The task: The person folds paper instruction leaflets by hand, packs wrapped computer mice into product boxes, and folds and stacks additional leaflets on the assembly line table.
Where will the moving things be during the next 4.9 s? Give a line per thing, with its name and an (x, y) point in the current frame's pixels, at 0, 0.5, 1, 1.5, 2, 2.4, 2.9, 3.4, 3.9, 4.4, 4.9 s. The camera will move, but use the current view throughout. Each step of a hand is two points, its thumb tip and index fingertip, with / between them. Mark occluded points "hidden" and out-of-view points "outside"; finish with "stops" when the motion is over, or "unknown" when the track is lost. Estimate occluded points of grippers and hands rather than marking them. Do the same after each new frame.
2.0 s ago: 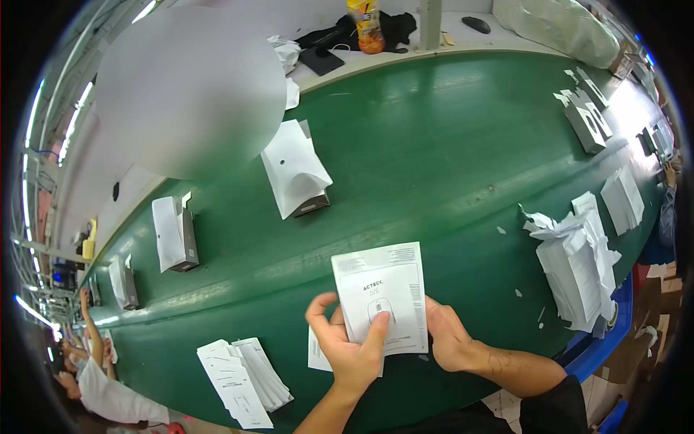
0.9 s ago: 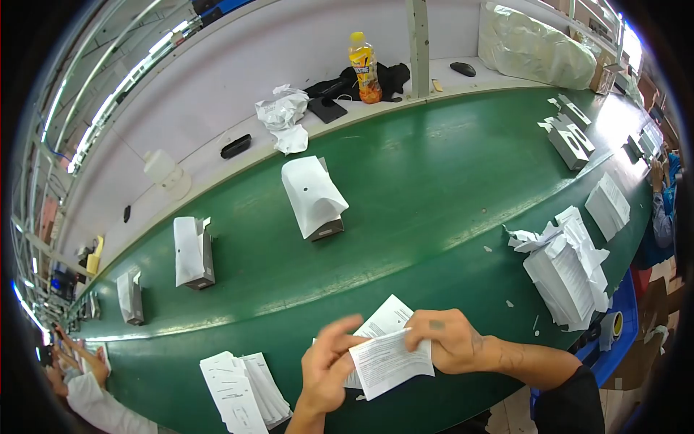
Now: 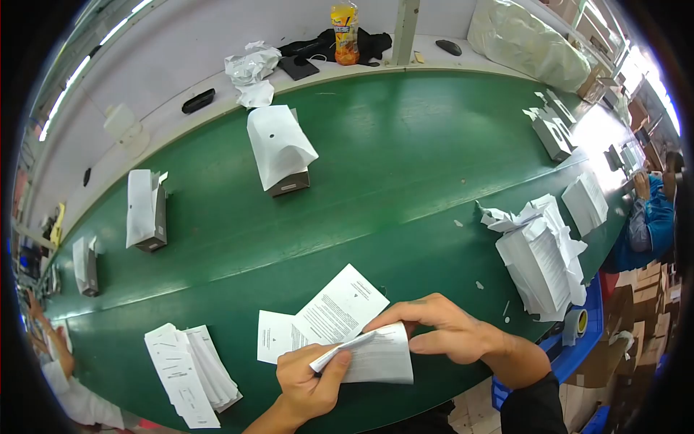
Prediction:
large printed instruction sheet: (371, 356) (337, 354) (346, 341) (330, 344) (414, 244) (404, 256) hidden hidden hidden hidden hidden
mouse in white sleeve: (281, 145) (281, 145) (281, 145) (281, 145) (281, 145) (284, 120) (375, 305) (370, 281) (386, 282) (434, 201) (488, 240)
white and gray mouse box: (288, 181) (288, 181) (288, 181) (288, 181) (288, 181) (288, 181) (288, 181) (288, 181) (288, 181) (338, 125) (349, 296)
left hand: (347, 350)/(350, 348) (288, 349)/(294, 348) (321, 355)/(322, 339) (303, 345)/(304, 332) (343, 164)/(322, 155) (300, 108)/(256, 99) (390, 270)/(385, 268) (406, 325)/(366, 286) (402, 322)/(389, 276) (360, 162)/(320, 139) (360, 332)/(338, 292)
right hand: (404, 340)/(379, 327) (394, 316)/(395, 312) (359, 348)/(350, 335) (370, 337)/(349, 336) (430, 250)/(422, 250) (421, 255)/(417, 239) (400, 288)/(386, 279) (424, 291)/(412, 247) (431, 296)/(416, 242) (472, 202)/(466, 186) (527, 275)/(569, 213)

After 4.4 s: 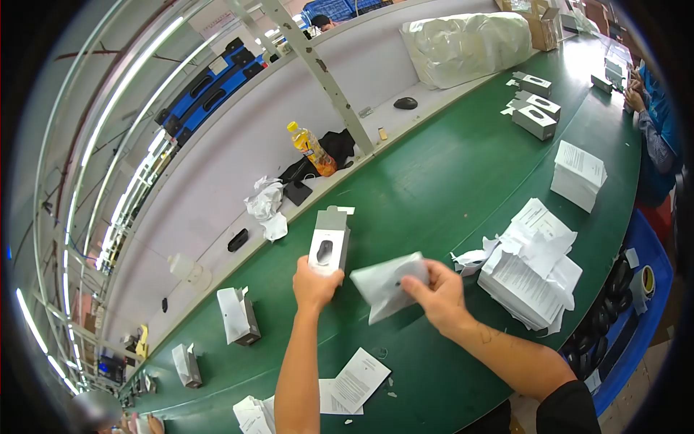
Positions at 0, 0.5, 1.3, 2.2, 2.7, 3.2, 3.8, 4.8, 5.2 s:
mouse in white sleeve: (390, 286) (385, 320) (376, 326) hidden hidden hidden hidden hidden hidden
white and gray mouse box: (329, 245) (353, 363) (369, 350) (321, 290) (293, 305) stops
small white mouse leaflet: (360, 379) (360, 379) (360, 379) (360, 379) (360, 379) (360, 373) (326, 380) (327, 379) (299, 375)
large printed instruction sheet: hidden hidden hidden hidden hidden (388, 361) (329, 351) (339, 402) (311, 375)
large printed instruction sheet: hidden hidden hidden hidden hidden hidden hidden (325, 354) (340, 329)
left hand: (340, 274)/(315, 265) (352, 383)/(315, 361) (368, 371)/(332, 353) (337, 316)/(293, 294) (335, 401)/(313, 380) (348, 387)/(335, 367) (311, 388)/(330, 371) (306, 387)/(296, 388) (282, 383)/(281, 373)
right hand: (406, 282)/(409, 267) (396, 341)/(409, 293) (386, 338)/(373, 312) (416, 315)/(416, 272) (513, 303)/(513, 300) (420, 357)/(415, 352) (350, 358)/(347, 348) (346, 354)/(358, 356) (376, 307)/(381, 311)

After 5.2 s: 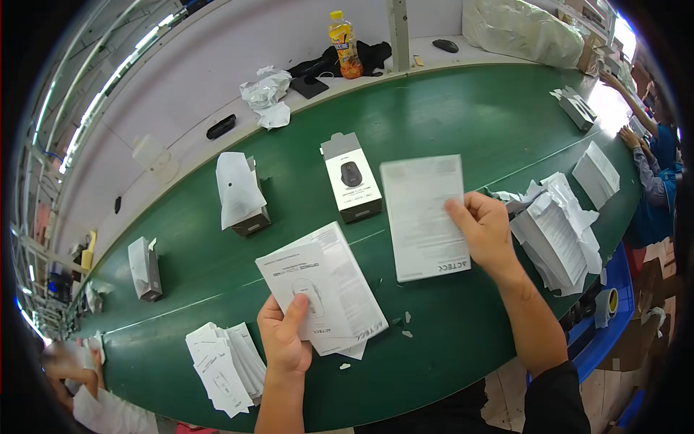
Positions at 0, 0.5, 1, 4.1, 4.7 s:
small white mouse leaflet: (303, 290) (329, 302) (371, 302) hidden hidden
large printed instruction sheet: (343, 288) (343, 315) (376, 313) hidden (361, 285)
large printed instruction sheet: (426, 218) (402, 406) stops
left hand: (299, 298)/(294, 283) (317, 301)/(317, 286) (348, 309)/(351, 306) (331, 293)/(344, 284) (359, 311)/(338, 280)
right hand: (449, 206)/(448, 214) (385, 302)/(385, 270) (383, 286)/(402, 292) (392, 312)/(386, 304) (390, 289)/(383, 255)

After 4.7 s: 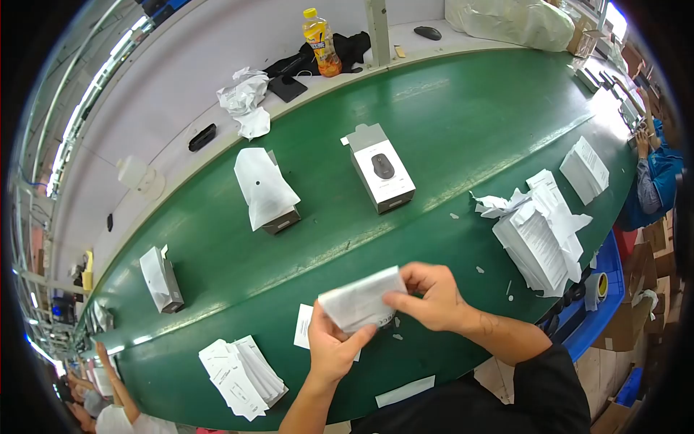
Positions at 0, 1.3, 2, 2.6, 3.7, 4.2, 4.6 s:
large printed instruction sheet: (363, 301) (355, 309) (367, 343) (377, 346) (381, 306) (402, 268) hidden
mouse in white sleeve: (265, 187) (265, 187) (265, 187) (265, 187) (265, 187) (293, 173) (386, 306)
left hand: (363, 322)/(343, 297) (358, 319)/(339, 297) (348, 331)/(350, 328) (357, 341)/(354, 342) (349, 286)/(349, 286) (316, 196)/(285, 168) (404, 325)/(383, 268)
right hand: (388, 302)/(380, 273) (383, 313)/(375, 294) (396, 320)/(385, 332) (391, 314)/(386, 306) (393, 297)/(391, 294) (409, 263)/(409, 250) (398, 292)/(389, 286)

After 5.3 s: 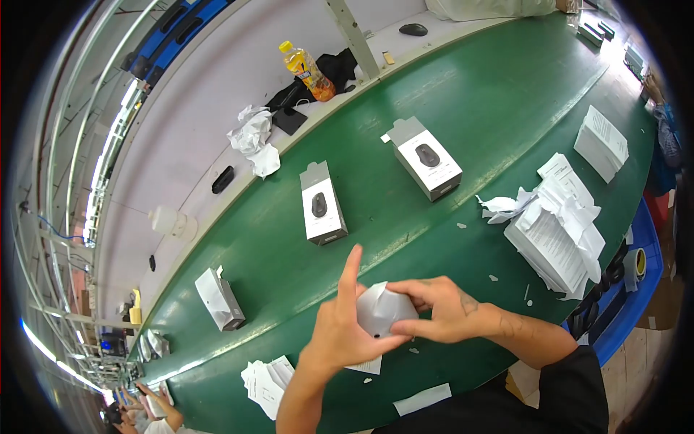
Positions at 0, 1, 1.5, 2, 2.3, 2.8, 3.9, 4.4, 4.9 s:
large printed instruction sheet: (423, 399) (423, 399) (423, 399) (423, 399) (423, 399) (424, 406) (322, 385) (360, 346) (346, 342)
small white mouse leaflet: (365, 365) (365, 365) (365, 365) (365, 365) (365, 365) (336, 356) (321, 391) (331, 380) (341, 369)
mouse in white sleeve: (385, 311) (335, 346) (340, 353) hidden hidden hidden hidden hidden hidden
white and gray mouse box: (322, 207) (367, 339) (389, 329) (382, 329) (308, 247) (306, 242) stops
left hand: (403, 330)/(360, 252) (396, 333)/(346, 308) (390, 336)/(351, 318) (379, 336)/(352, 313) (339, 262)/(283, 234) (403, 421)/(397, 405) (294, 374)/(288, 372) (316, 357)/(286, 346) (323, 366)/(324, 358)
right hand: (397, 325)/(387, 287) (415, 317)/(407, 257) (420, 332)/(393, 290) (415, 366)/(376, 322) (374, 338)/(373, 306) (361, 368)/(350, 336) (319, 366)/(317, 358) (360, 349)/(353, 332) (367, 350)/(368, 344)

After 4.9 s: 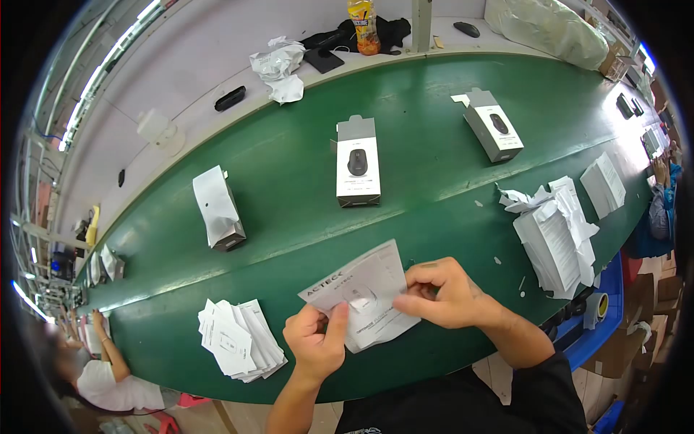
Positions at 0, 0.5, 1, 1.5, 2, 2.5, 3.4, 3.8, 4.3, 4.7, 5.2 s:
large printed instruction sheet: (356, 291) (385, 325) (378, 329) (389, 338) (364, 307) (359, 310) (382, 250) (368, 267) hidden hidden hidden
mouse in white sleeve: (217, 205) (217, 205) (217, 205) (217, 205) (217, 205) (217, 205) (217, 205) (227, 185) (329, 305) (316, 306) (304, 316)
left hand: (342, 310)/(343, 301) (347, 324)/(355, 309) (358, 339)/(356, 336) (367, 341)/(359, 343) (330, 307)/(340, 298) (338, 298)/(342, 298) (288, 220)/(278, 213) (232, 180)/(194, 167) (339, 321)/(295, 277) (333, 329)/(275, 295) (336, 337)/(311, 310)
right hand: (404, 296)/(401, 289) (404, 297)/(400, 302) (386, 322)/(382, 306) (390, 314)/(386, 312) (374, 299)/(363, 292) (383, 296)/(373, 297) (388, 250)/(387, 253) (383, 259)/(377, 247) (345, 294)/(338, 277) (332, 331)/(325, 299) (327, 334)/(299, 304)

